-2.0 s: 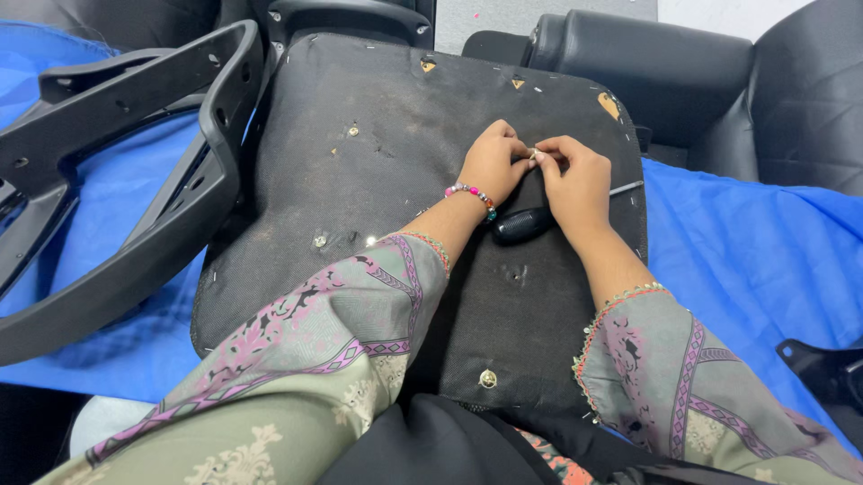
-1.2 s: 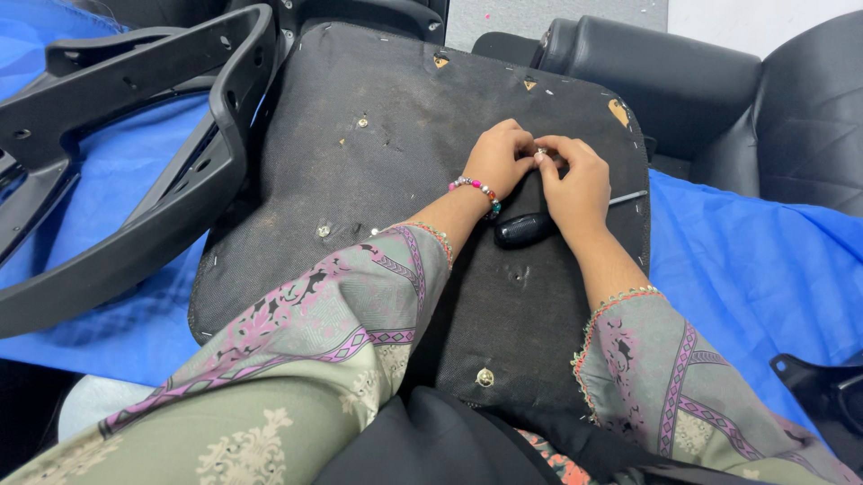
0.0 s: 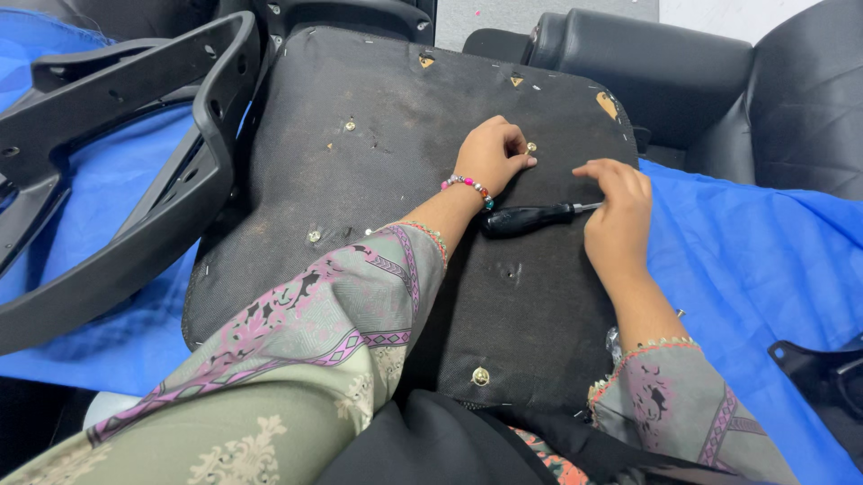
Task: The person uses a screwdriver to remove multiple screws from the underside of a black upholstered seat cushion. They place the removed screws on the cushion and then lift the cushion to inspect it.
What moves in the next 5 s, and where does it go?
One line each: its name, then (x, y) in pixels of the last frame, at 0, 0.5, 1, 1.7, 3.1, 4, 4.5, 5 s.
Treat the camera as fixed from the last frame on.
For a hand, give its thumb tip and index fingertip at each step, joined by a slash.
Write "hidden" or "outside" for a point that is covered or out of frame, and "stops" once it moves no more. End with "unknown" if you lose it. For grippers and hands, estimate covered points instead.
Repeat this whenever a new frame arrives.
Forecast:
black-handled screwdriver: (531, 217) (553, 238) (608, 196) (598, 210) (690, 180) (692, 161) (704, 172) (685, 94)
left hand: (534, 162)/(517, 159) (535, 157)/(525, 150) (541, 152)/(534, 144) (536, 158)/(534, 147) (540, 155)/(533, 142) (546, 157)/(539, 140) (539, 160)/(537, 145) (547, 156)/(539, 147)
right hand: (609, 197)/(580, 175) (593, 204)/(595, 198) (604, 138)/(604, 140) (599, 147)/(594, 148) (615, 138)/(600, 141) (598, 141)/(596, 147) (596, 148)/(601, 149) (572, 121)/(575, 125)

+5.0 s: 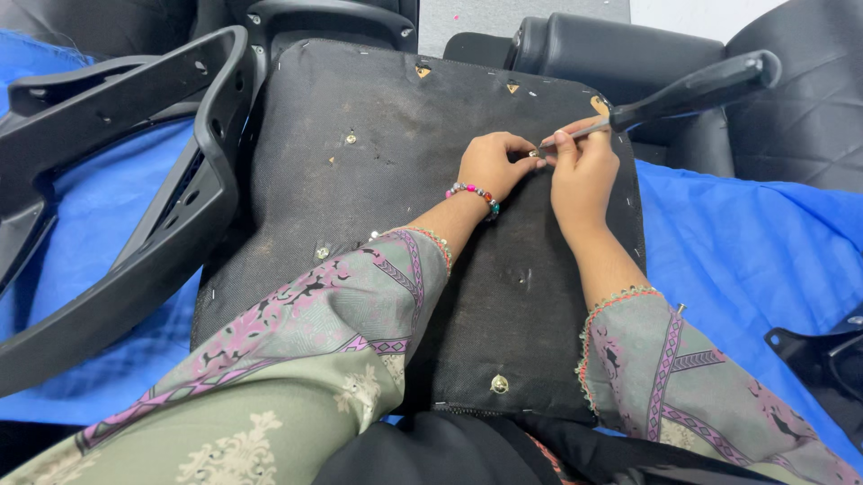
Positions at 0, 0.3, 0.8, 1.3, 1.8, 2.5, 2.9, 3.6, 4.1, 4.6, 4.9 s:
black-handled screwdriver: (672, 98) (636, 67) (601, 56) (621, 59) (589, 54) (564, 245) (509, 223) stops
left hand: (540, 162)/(531, 154) (543, 162)/(531, 153) (544, 162)/(534, 147) (544, 163)/(532, 153) (539, 157)/(535, 148) (539, 154)/(544, 145) (545, 163)/(537, 151) (526, 203)/(528, 146) (527, 200)/(530, 147) (526, 204)/(529, 145) (525, 215)/(524, 150)
right hand: (563, 128)/(567, 132) (547, 131)/(551, 135) (537, 128)/(553, 131) (546, 128)/(542, 120) (532, 127)/(542, 134) (555, 187)/(558, 181) (575, 196)/(555, 182) (539, 155)/(535, 149) (536, 152)/(533, 147) (532, 154)/(537, 147) (525, 156)/(536, 153)

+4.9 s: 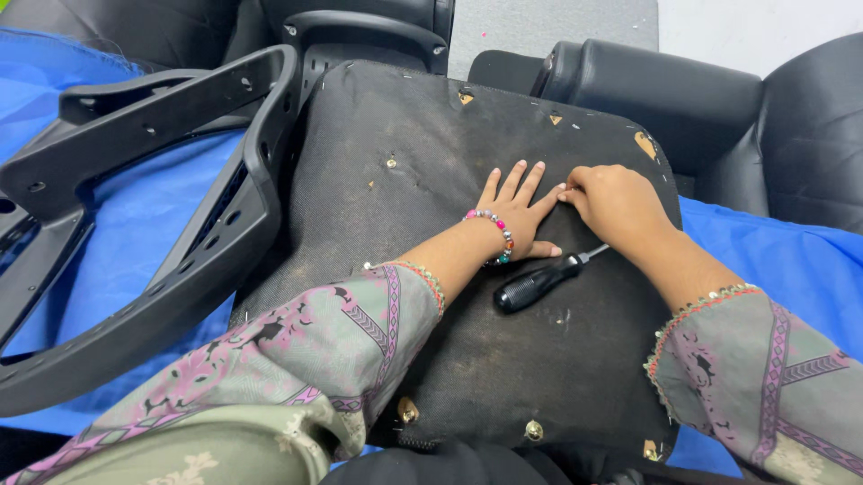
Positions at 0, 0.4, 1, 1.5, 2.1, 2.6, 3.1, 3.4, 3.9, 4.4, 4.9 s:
black-handled screwdriver: (545, 278) (545, 278) (545, 278) (545, 278) (545, 278) (545, 278) (545, 278) (543, 276) (571, 243) (737, 158) (709, 128)
left hand: (558, 254)/(561, 185) (553, 250)/(555, 187) (558, 253)/(567, 186) (563, 249)/(565, 181) (561, 247)/(565, 181) (555, 249)/(558, 175) (552, 252)/(558, 183) (557, 219)/(555, 182) (568, 191)/(568, 178) (571, 192)/(579, 181) (569, 191)/(571, 180)
right hand: (564, 194)/(575, 191) (549, 190)/(570, 192) (574, 178)/(578, 174) (571, 185)/(576, 185) (564, 188)/(566, 176) (557, 183)/(575, 190) (610, 233)/(590, 214) (599, 246)/(590, 240) (623, 229)/(623, 227) (613, 169)/(615, 165) (597, 167)/(599, 168)

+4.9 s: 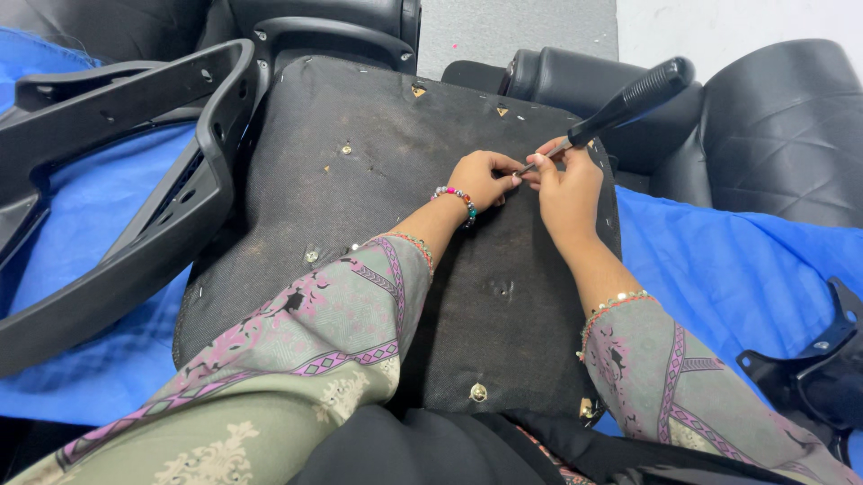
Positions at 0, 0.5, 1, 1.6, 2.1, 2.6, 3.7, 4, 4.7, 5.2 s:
black-handled screwdriver: (618, 109) (602, 110) (607, 108) (576, 89) (588, 84) (570, 86) (575, 76) (588, 92) (568, 81) (583, 83)
right hand: (538, 154)/(539, 154) (536, 157)/(540, 158) (537, 154)/(541, 155) (523, 150)/(536, 149) (520, 150)/(531, 137) (527, 141)/(533, 131) (540, 141)/(536, 135) (528, 144)/(546, 136) (524, 139)/(544, 135) (536, 144)/(532, 138)

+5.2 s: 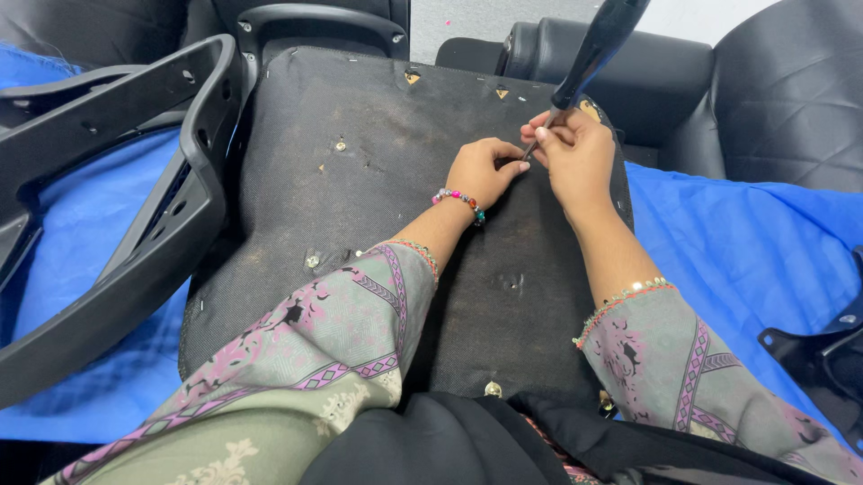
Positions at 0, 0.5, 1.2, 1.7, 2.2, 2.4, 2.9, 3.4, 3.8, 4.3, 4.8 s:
black-handled screwdriver: (588, 59) (560, 70) (580, 62) (608, 67) (599, 73) (593, 65) (584, 64) (597, 72) (591, 63) (597, 76) (598, 72)
right hand: (540, 127)/(535, 121) (522, 131)/(523, 126) (527, 128)/(531, 123) (535, 132)/(547, 133) (540, 128)/(528, 125) (534, 127)/(534, 128) (531, 123)/(527, 126) (527, 129)/(544, 128) (537, 125)/(532, 117) (528, 130)/(544, 123) (538, 129)/(545, 124)

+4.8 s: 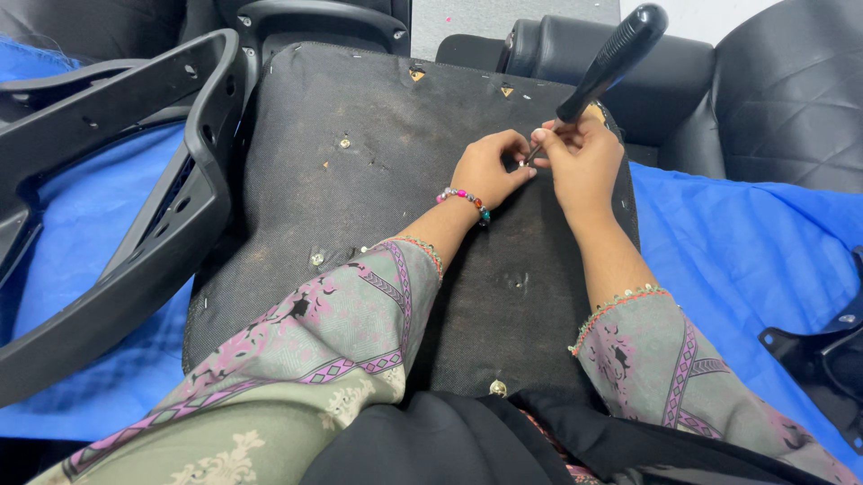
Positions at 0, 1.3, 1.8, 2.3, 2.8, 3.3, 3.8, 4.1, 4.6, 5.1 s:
black-handled screwdriver: (603, 71) (596, 65) (590, 73) (587, 58) (570, 73) (582, 64) (598, 63) (605, 71) (565, 83) (587, 69)
right hand: (541, 128)/(548, 124) (542, 130)/(549, 125) (540, 131)/(532, 122) (538, 126)/(543, 117) (523, 135)/(534, 129) (537, 131)/(541, 131) (544, 135)/(536, 124) (535, 132)/(551, 128) (525, 135)/(518, 135) (533, 135)/(543, 138)

